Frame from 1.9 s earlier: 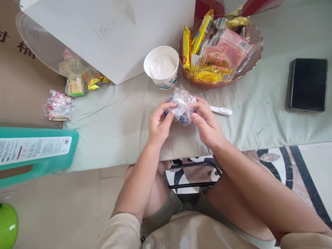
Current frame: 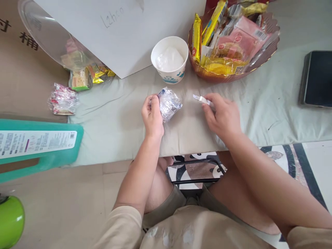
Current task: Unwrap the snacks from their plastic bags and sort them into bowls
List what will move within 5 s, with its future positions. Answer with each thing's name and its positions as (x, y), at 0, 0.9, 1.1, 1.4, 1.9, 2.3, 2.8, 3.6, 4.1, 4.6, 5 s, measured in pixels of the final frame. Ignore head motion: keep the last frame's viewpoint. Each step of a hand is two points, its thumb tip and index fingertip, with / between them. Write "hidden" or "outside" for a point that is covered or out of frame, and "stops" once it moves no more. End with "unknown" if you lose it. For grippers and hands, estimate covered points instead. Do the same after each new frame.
clear plastic wrap: (169, 104) (174, 104) (168, 102) (154, 98) (177, 108) (172, 101) (183, 114) (178, 111) (163, 110) (165, 110) (170, 131)
blue snack packet: (169, 103) (174, 102) (169, 102) (155, 99) (177, 109) (173, 101) (174, 110) (175, 113) (173, 113) (174, 113) (174, 116)
blue snack packet: (169, 103) (174, 102) (169, 102) (155, 99) (177, 109) (173, 101) (174, 112) (175, 115) (173, 115) (174, 115) (174, 117)
white utility knife: (205, 101) (180, 116) (178, 118) (184, 114) (207, 100) (213, 101) stops
left hand: (154, 91)/(160, 99) (158, 91)/(168, 95) (146, 88)/(159, 96) (136, 87)/(149, 92) (169, 98)/(172, 92) (183, 123)/(188, 121) (149, 91)/(146, 95) (153, 107)/(155, 109) (151, 92)/(146, 91) (161, 125)/(152, 132) (158, 115)/(159, 110)
right hand: (201, 104)/(201, 103) (177, 118)/(179, 131) (176, 121)/(179, 133) (185, 119)/(183, 124) (210, 106)/(207, 96) (193, 122)/(184, 116) (208, 116)/(203, 120) (205, 104)/(201, 107) (186, 103)/(178, 99) (186, 127)/(185, 127) (177, 120)/(170, 107)

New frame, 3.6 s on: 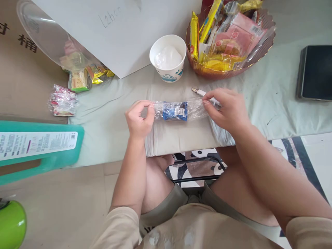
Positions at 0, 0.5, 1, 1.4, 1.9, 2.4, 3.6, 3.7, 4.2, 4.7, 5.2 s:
clear plastic wrap: (177, 109) (163, 109) (165, 109) (170, 129) (169, 123) (183, 116) (183, 116) (183, 116) (177, 117) (174, 111) (176, 118)
blue snack packet: (175, 111) (173, 111) (174, 111) (174, 114) (176, 109) (251, 8) (261, 20) (261, 19) (269, 12) stops
blue snack packet: (175, 113) (173, 112) (174, 112) (174, 115) (176, 111) (249, 11) (213, 24) stops
left hand: (153, 105)/(155, 108) (150, 91)/(146, 90) (161, 123)/(153, 130) (158, 113)/(159, 108) (154, 100)/(159, 95) (159, 102)/(163, 100) (162, 101)/(165, 100) (162, 101)/(165, 100) (163, 108)/(165, 101) (156, 123)/(163, 103) (156, 134)/(168, 111)
right hand: (204, 101)/(200, 104) (185, 101)/(178, 97) (186, 124)/(185, 124) (177, 118)/(170, 105) (179, 115)/(170, 103) (232, 47)/(237, 5) (257, 22)/(263, 20) (256, 23)/(267, 18) (185, 124)/(180, 122) (186, 124)/(185, 121) (199, 120)/(190, 109)

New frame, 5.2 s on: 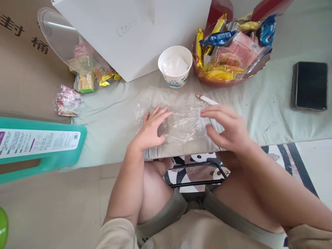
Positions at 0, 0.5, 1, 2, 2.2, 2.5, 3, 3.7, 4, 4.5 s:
clear plastic wrap: (179, 121) (174, 114) (180, 113) (174, 123) (178, 128) (177, 132) (180, 122) (179, 134) (186, 123) (196, 120)
left hand: (160, 135)/(172, 114) (154, 129)/(161, 111) (155, 134)/(162, 126) (139, 129)/(144, 133) (139, 128)/(143, 134) (128, 116)/(131, 124) (127, 122)/(130, 127) (140, 119)/(139, 122) (147, 119)/(145, 124) (161, 130)/(158, 130)
right hand: (203, 123)/(196, 112) (202, 123)/(202, 127) (223, 111)/(222, 117) (205, 126)/(194, 124) (211, 115)/(201, 109) (220, 137)/(209, 128) (223, 123)/(218, 123) (220, 126)/(214, 131) (228, 110)/(226, 115) (240, 95)/(242, 101)

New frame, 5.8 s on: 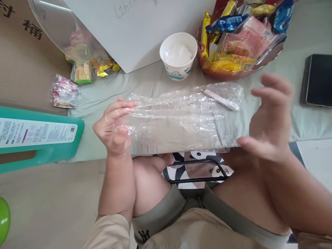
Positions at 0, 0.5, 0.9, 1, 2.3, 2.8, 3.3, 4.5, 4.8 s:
clear plastic wrap: (182, 119) (180, 132) (185, 132) (184, 134) (179, 128) (181, 133) (181, 120) (189, 108) (186, 119)
left hand: (123, 124)/(131, 111) (127, 102)/(142, 111) (151, 104)/(150, 105) (150, 102)/(150, 107) (144, 102)/(146, 106) (156, 103)/(156, 107) (134, 85)/(147, 94) (176, 115)/(172, 96) (181, 111)/(179, 106)
right hand: (217, 143)/(229, 100) (218, 115)/(217, 120) (213, 116)/(214, 108) (213, 116)/(215, 113) (215, 121)/(209, 124) (187, 117)/(183, 104) (184, 117)/(191, 119) (195, 105)/(192, 107) (193, 104)/(194, 107)

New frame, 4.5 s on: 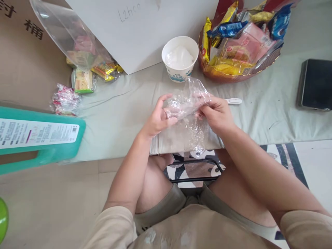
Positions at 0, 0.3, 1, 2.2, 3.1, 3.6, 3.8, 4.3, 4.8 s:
clear plastic wrap: (190, 111) (187, 120) (185, 121) (184, 109) (184, 111) (185, 114) (185, 114) (184, 129) (189, 117)
left hand: (178, 117)/(173, 99) (182, 113)/(180, 108) (174, 108)/(171, 109) (175, 110)/(172, 108) (168, 117)/(169, 111) (169, 118)/(169, 113) (169, 119)/(169, 114) (176, 124)/(181, 110) (189, 120)/(191, 107)
right hand: (196, 107)/(193, 109) (194, 107)/(194, 109) (204, 99)/(199, 97) (194, 112)/(192, 104) unknown

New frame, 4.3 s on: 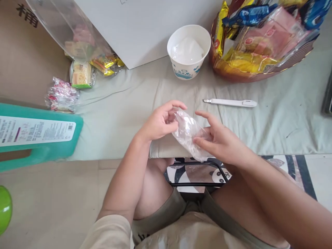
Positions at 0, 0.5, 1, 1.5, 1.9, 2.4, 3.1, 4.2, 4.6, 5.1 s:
clear plastic wrap: (189, 133) (195, 120) (194, 109) (182, 42) hidden hidden outside hidden hidden hidden
small white paper bowl: (189, 51) (189, 51) (189, 51) (189, 51) (190, 53) (193, 47) outside outside stops
brown scalloped snack bowl: (264, 43) (264, 43) (264, 43) (264, 43) (264, 43) (266, 40) outside outside outside outside
left hand: (180, 127)/(186, 112) (196, 123)/(198, 109) (193, 109)/(184, 106) (179, 45)/(182, 47) (193, 66)/(186, 71) (201, 69)/(193, 73) outside outside outside outside
right hand: (192, 139)/(191, 115) (196, 124)/(202, 98) (191, 109)/(200, 112) (228, 78)/(235, 84) (258, 66)/(257, 63) (256, 74)/(257, 77) outside outside outside (329, 4)/outside

